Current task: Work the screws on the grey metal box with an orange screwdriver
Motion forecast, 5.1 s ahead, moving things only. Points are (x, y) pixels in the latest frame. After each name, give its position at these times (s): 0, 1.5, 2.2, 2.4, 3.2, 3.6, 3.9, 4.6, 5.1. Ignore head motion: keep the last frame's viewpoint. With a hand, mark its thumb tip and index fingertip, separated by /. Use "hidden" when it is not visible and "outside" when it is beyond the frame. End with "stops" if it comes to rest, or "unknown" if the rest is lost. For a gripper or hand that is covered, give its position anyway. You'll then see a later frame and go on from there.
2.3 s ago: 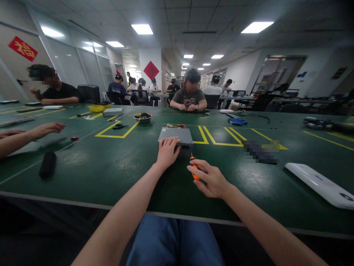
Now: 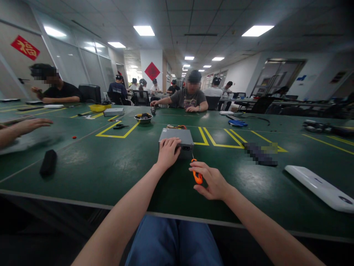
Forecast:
orange and black screwdriver: (195, 166) (191, 168) (187, 167) (188, 166) (188, 163) (186, 163) (187, 166) stops
left hand: (174, 147)/(177, 141) (174, 147)/(177, 142) (176, 150)/(179, 141) (181, 153)/(182, 153) (180, 152)/(181, 152) (177, 153)/(182, 151) (174, 149)/(177, 138) (175, 147)/(177, 141) (175, 147)/(176, 141)
right hand: (190, 185)/(187, 169) (186, 173)/(185, 169) (182, 170)/(180, 170) (182, 170)/(182, 167) (184, 177)/(183, 175) (185, 175)/(177, 175) (183, 175)/(177, 172) (181, 178)/(175, 176) (182, 176)/(176, 175)

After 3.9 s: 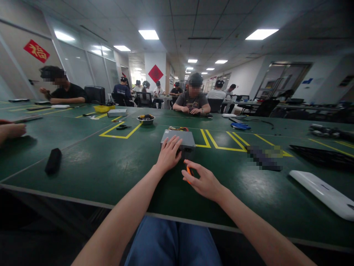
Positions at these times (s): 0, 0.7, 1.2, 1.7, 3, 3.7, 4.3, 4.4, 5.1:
orange and black screwdriver: (188, 168) (186, 169) (186, 169) (186, 166) (187, 165) (186, 167) (199, 171) (201, 169) (201, 166)
right hand: (184, 177)/(178, 174) (181, 180)/(176, 178) (183, 178)/(177, 177) (184, 172)/(178, 173) (184, 177)/(177, 174) (183, 172)/(180, 170) (193, 175)/(194, 171) (197, 175)/(198, 170) (196, 170)/(196, 166)

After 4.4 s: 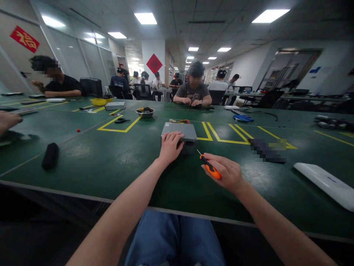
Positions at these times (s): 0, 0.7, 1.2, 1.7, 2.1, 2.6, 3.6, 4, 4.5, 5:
orange and black screwdriver: (206, 163) (205, 159) (202, 159) (200, 158) (203, 159) (203, 157) stops
right hand: (200, 168)/(202, 164) (200, 163)/(201, 159) (200, 168)/(190, 164) (197, 170)/(190, 164) (196, 166)/(191, 163) (198, 164)/(191, 161) stops

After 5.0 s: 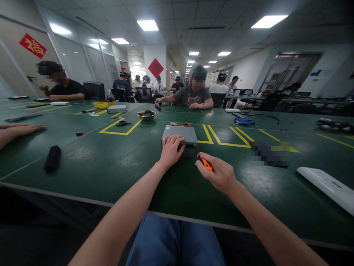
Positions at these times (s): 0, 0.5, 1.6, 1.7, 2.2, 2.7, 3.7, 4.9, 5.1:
orange and black screwdriver: (202, 160) (201, 160) (201, 162) (200, 163) (194, 161) (192, 160) (187, 162) stops
right hand: (198, 165)/(191, 163) (195, 165)/(188, 162) (196, 165)/(194, 162) (197, 166)/(193, 163) (190, 168)/(184, 165) (190, 166)/(183, 163) (182, 175)/(177, 172) (184, 178)/(176, 169) (182, 178)/(178, 173)

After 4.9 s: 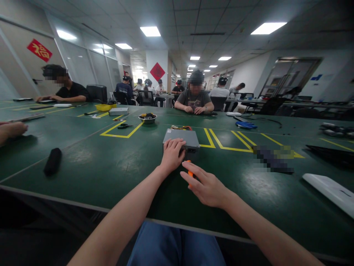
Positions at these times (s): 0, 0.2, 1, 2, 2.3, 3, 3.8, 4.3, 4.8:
orange and black screwdriver: (190, 169) (189, 168) (191, 169) (192, 170) (190, 170) (196, 154) (196, 160) (192, 166) (191, 168)
left hand: (179, 150)/(181, 142) (179, 150)/(181, 143) (179, 150)/(182, 142) (180, 151)/(182, 143) (180, 151)/(182, 143) (181, 147)/(184, 140) (185, 151)/(187, 153) (183, 153)/(189, 152) (180, 148)/(186, 141)
right hand: (186, 184)/(178, 175) (184, 184)/(180, 179) (189, 187)/(181, 177) (188, 182)/(181, 182) (184, 182)/(176, 181) (193, 166)/(186, 161) (190, 171)/(194, 169) (192, 177)/(185, 175) (192, 178)/(184, 175)

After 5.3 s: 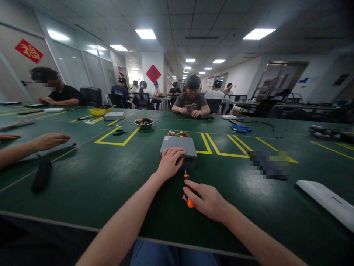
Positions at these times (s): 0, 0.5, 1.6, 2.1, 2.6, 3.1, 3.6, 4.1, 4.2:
orange and black screwdriver: (188, 184) (189, 185) (193, 185) (190, 185) (188, 185) (187, 185) (205, 187) stops
right hand: (187, 196)/(181, 191) (190, 200)/(183, 197) (189, 199)/(185, 190) (186, 203)/(184, 193) (186, 202)/(182, 195) (189, 199)/(180, 194) (201, 198)/(199, 197) (201, 195)/(198, 194) (201, 195)/(198, 193)

